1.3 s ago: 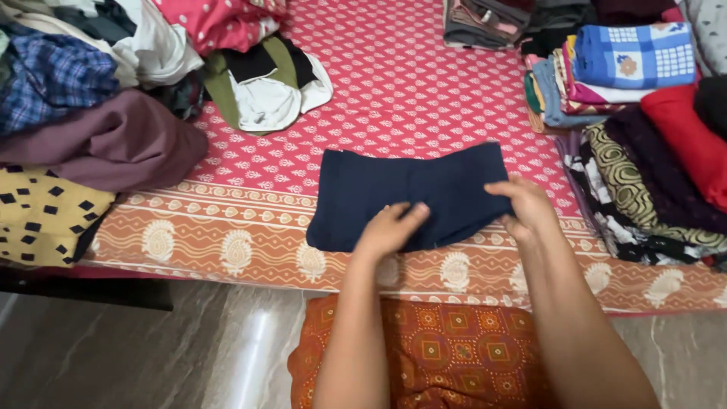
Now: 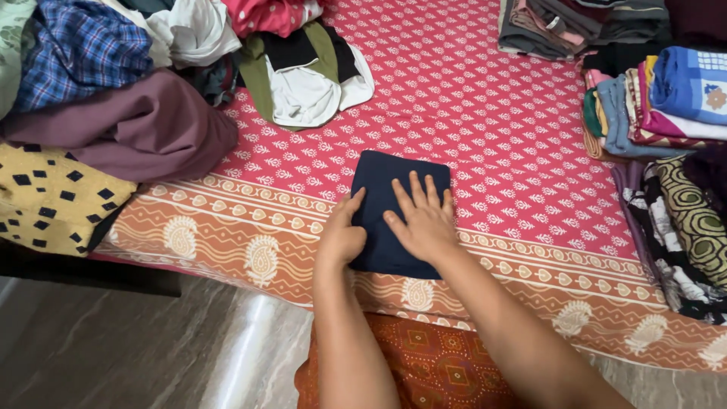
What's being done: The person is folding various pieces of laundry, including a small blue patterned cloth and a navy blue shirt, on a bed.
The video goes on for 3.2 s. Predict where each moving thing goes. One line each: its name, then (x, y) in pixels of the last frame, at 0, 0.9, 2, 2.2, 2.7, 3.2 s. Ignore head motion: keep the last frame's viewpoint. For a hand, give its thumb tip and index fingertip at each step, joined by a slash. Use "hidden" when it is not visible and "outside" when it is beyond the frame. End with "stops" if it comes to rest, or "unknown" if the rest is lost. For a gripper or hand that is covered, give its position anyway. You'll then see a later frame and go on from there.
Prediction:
navy blue shirt: (400, 214) (395, 214) (460, 221) (456, 218) (463, 230) (463, 234)
left hand: (356, 234)/(361, 188) (360, 208)/(337, 208) (436, 210)/(423, 185) (451, 218)/(442, 192) (450, 215)/(418, 185) (437, 217)/(411, 211)
right hand: (385, 213)/(396, 178) (361, 279)/(374, 217) (502, 271)/(491, 289) (482, 215)/(477, 208) (474, 188)/(484, 168) (528, 278)/(499, 295)

